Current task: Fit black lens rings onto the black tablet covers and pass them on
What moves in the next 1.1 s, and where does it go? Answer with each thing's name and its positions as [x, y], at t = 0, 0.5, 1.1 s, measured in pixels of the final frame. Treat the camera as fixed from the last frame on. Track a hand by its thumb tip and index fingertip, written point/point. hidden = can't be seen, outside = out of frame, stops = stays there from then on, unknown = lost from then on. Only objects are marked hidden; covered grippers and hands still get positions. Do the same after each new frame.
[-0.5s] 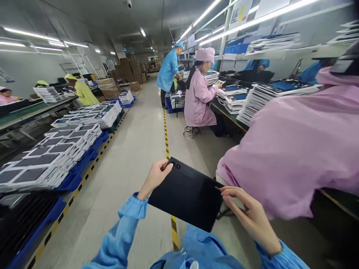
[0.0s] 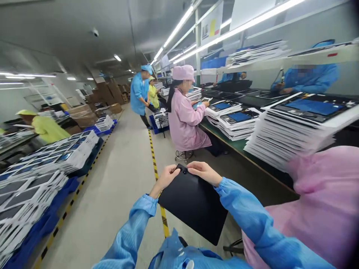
black tablet cover: [194, 204] [195, 135] [208, 114]
left hand: [181, 169]/[174, 175] [198, 121]/[194, 125] [196, 102]/[201, 108]
right hand: [189, 170]/[188, 170] [197, 121]/[198, 125] [217, 101]/[216, 103]

